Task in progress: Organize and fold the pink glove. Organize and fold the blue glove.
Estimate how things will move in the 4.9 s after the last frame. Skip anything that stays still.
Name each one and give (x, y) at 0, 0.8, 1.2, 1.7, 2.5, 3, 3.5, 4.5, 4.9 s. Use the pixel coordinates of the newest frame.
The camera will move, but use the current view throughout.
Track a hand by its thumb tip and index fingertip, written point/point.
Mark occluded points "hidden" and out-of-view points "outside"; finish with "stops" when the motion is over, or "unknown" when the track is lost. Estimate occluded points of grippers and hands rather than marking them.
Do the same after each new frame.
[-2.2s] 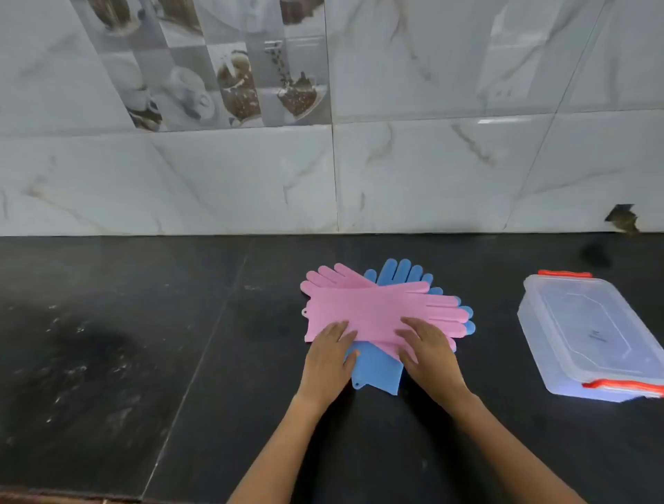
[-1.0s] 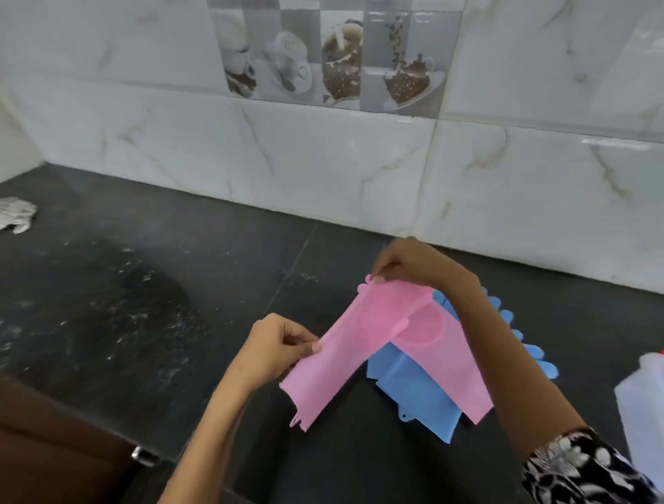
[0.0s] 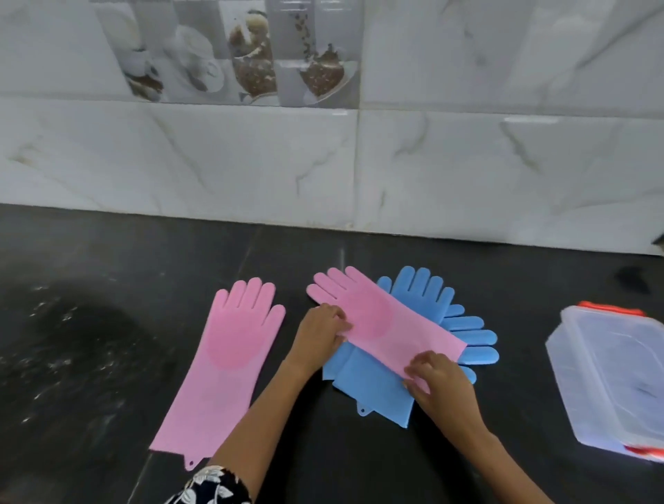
pink silicone glove: (386, 324) (206, 306) (222, 355) (219, 360) stops
blue silicone glove: (386, 374) (386, 374) (386, 374) (390, 348) (398, 342) (394, 347) (393, 350) (473, 391) (475, 402)
blue silicone glove: (462, 338) (462, 338) (462, 338) (462, 338) (438, 332) (437, 327) (378, 400) (407, 383) (402, 372)
left hand: (343, 329)/(351, 320) (165, 308)/(176, 295) (250, 381)/(254, 377) (362, 363)/(362, 347) (377, 368)/(368, 340) (354, 341)/(352, 320) (344, 385)/(348, 381) (445, 333)/(447, 324) (385, 333)/(387, 328)
right hand: (405, 381)/(404, 372) (278, 256)/(268, 255) (300, 316)/(286, 316) (410, 378)/(405, 366) (424, 368)/(425, 344) (423, 337)/(437, 325) (416, 327)/(413, 322) (500, 403)/(506, 394) (442, 364)/(448, 347)

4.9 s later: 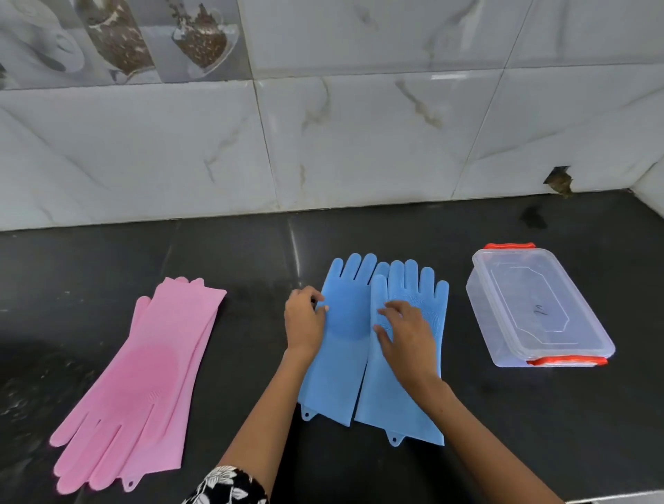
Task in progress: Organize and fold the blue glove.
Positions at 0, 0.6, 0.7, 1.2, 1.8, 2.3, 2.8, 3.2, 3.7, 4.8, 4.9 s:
blue silicone glove: (405, 353) (394, 347) (394, 347) (394, 347) (394, 347) (395, 346) (400, 347) (405, 355) (404, 356) (312, 364) (302, 367)
blue silicone glove: (340, 341) (326, 349) (317, 347) (301, 346) (302, 361) (284, 360) stops
left hand: (322, 307)/(322, 302) (294, 325)/(298, 322) (281, 329)/(284, 327) (271, 341)/(267, 334) (270, 353)/(267, 345) (360, 374)/(358, 364) (423, 418)/(420, 422) (415, 424)/(420, 433) (447, 422)/(427, 416) (277, 405)/(274, 401) (266, 416)/(265, 415)
right hand: (376, 325)/(380, 308) (333, 280)/(326, 278) (315, 278)/(306, 277) (325, 330)/(334, 324) (329, 364)/(331, 352) (419, 328)/(430, 322) (417, 316)/(423, 307) (422, 321)/(426, 311) (425, 310)/(431, 308) (288, 291)/(299, 289) (270, 307)/(282, 307)

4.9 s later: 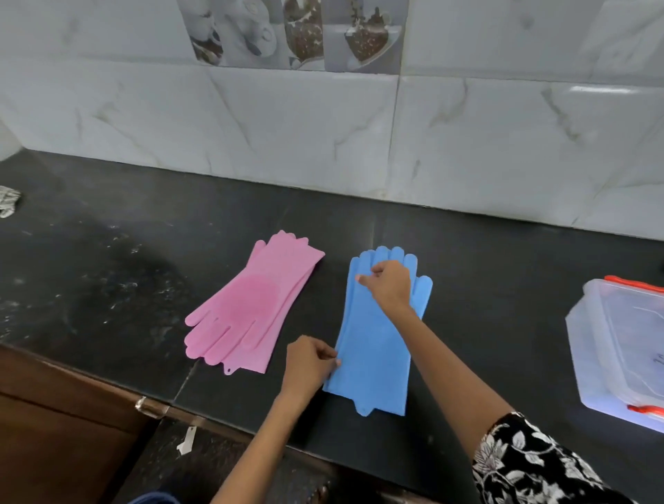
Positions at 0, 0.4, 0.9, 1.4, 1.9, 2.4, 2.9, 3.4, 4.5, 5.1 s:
blue silicone glove: (379, 330) (379, 330) (379, 329) (376, 328) (376, 324) (374, 324) (375, 327) (374, 331) (376, 335) (382, 294)
left hand: (338, 359)/(338, 359) (350, 345)/(343, 351) (363, 274)/(357, 279) (351, 274)/(347, 278) (356, 323)/(348, 325) (339, 327)/(336, 334) (346, 341)/(342, 337) (334, 324)/(336, 317) (319, 345)/(347, 335) (350, 294)/(352, 304)
right hand: (361, 274)/(371, 278) (419, 279)/(433, 279) (421, 285)/(428, 278) (415, 283)/(423, 281) (402, 356)/(411, 351) (395, 360)/(404, 356) (404, 369)/(406, 367) (416, 355)/(411, 344) (409, 357)/(397, 341) (409, 313)/(408, 312)

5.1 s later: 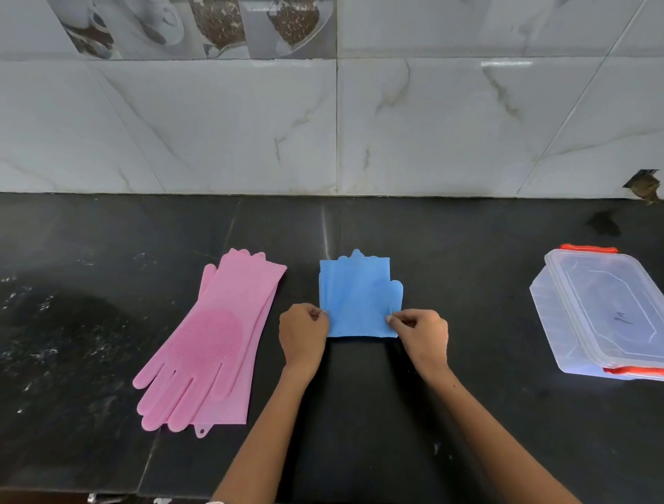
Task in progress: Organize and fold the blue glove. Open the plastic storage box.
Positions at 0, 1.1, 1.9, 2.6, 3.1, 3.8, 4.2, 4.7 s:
blue silicone glove: (358, 301) (356, 304) (358, 305) (371, 306) (355, 306) stops
clear plastic box with red latches: (600, 323) (600, 323) (600, 323) (600, 323) (622, 321) (539, 317) (529, 327) (524, 326)
clear plastic lid: (612, 308) (612, 308) (612, 308) (612, 308) (639, 311) (551, 304) (538, 316) (531, 316)
left hand: (324, 309)/(329, 319) (325, 310)/(327, 325) (345, 302)/(338, 273) (355, 294)/(355, 278) (527, 303)/(567, 283) (563, 344)/(547, 316) (563, 361)/(549, 327) (555, 369)/(557, 329)
right hand: (390, 316)/(388, 316) (379, 318)/(383, 295) (368, 303)/(370, 274) (388, 291)/(389, 277) (563, 314)/(587, 292) (598, 370)/(568, 335) (626, 331)/(619, 326) (609, 323)/(612, 350)

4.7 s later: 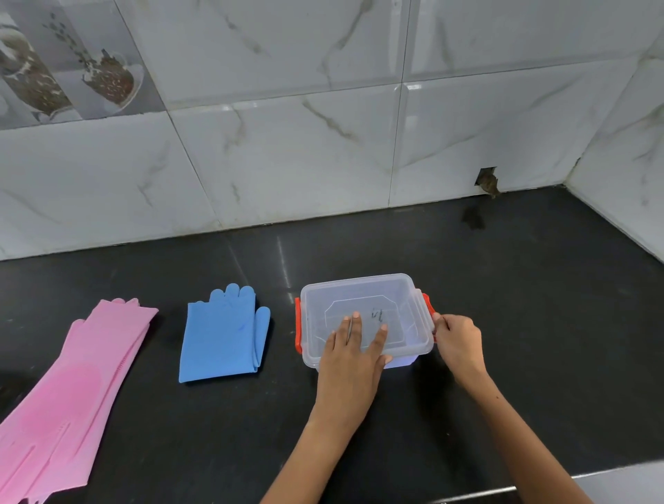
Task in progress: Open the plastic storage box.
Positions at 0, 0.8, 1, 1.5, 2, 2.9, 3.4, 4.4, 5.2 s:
clear plastic box with red latches: (365, 328) (362, 337) (363, 344) (364, 346) (364, 348) (362, 355) (355, 354) stops
clear plastic lid: (366, 318) (362, 326) (363, 332) (363, 334) (362, 336) (362, 337) (360, 342) (352, 346) (346, 280)
left hand: (383, 366)/(383, 327) (306, 319)/(315, 330) (303, 327)/(311, 337) (291, 341)/(299, 337) (288, 348)/(296, 343) (287, 359)/(294, 354) (275, 358)/(275, 331) (279, 367)/(286, 336) (257, 291)/(271, 281)
right hand: (438, 312)/(438, 337) (393, 328)/(396, 297) (396, 330)/(399, 314) (369, 365)/(377, 301) (363, 382)/(345, 295) (363, 380)/(348, 314) (433, 322)/(411, 304) (441, 356)/(413, 322) (413, 278)/(407, 264)

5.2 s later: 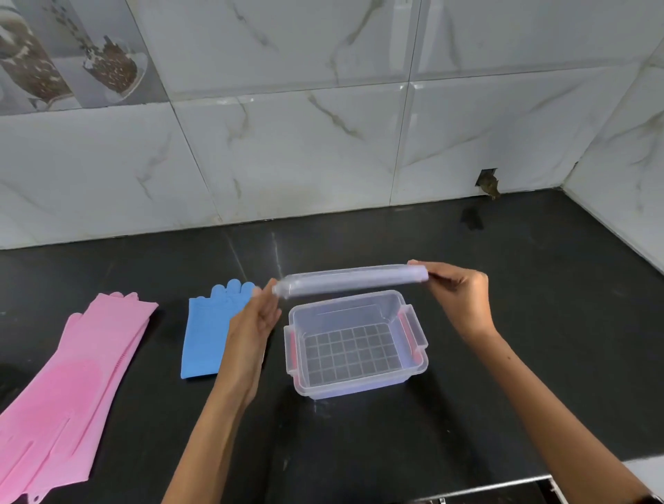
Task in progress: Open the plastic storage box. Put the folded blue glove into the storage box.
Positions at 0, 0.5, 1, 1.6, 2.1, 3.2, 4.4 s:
blue silicone glove: (213, 333) (213, 333) (213, 333) (213, 333) (213, 333) (231, 332) (226, 356)
clear plastic box with red latches: (354, 347) (354, 347) (354, 347) (351, 344) (359, 328) stops
clear plastic lid: (352, 279) (336, 264) (333, 269) stops
left hand: (266, 289)/(278, 279) (276, 256)/(296, 267) (282, 265)/(281, 260) (325, 366)/(311, 325) (333, 347)/(325, 308) (217, 313)/(222, 284) (185, 371)/(186, 342)
right hand: (418, 277)/(414, 264) (383, 264)/(387, 259) (392, 262)/(388, 250) (390, 355)/(393, 319) (394, 332)/(398, 305) (250, 389)/(239, 363) (260, 355)/(265, 333)

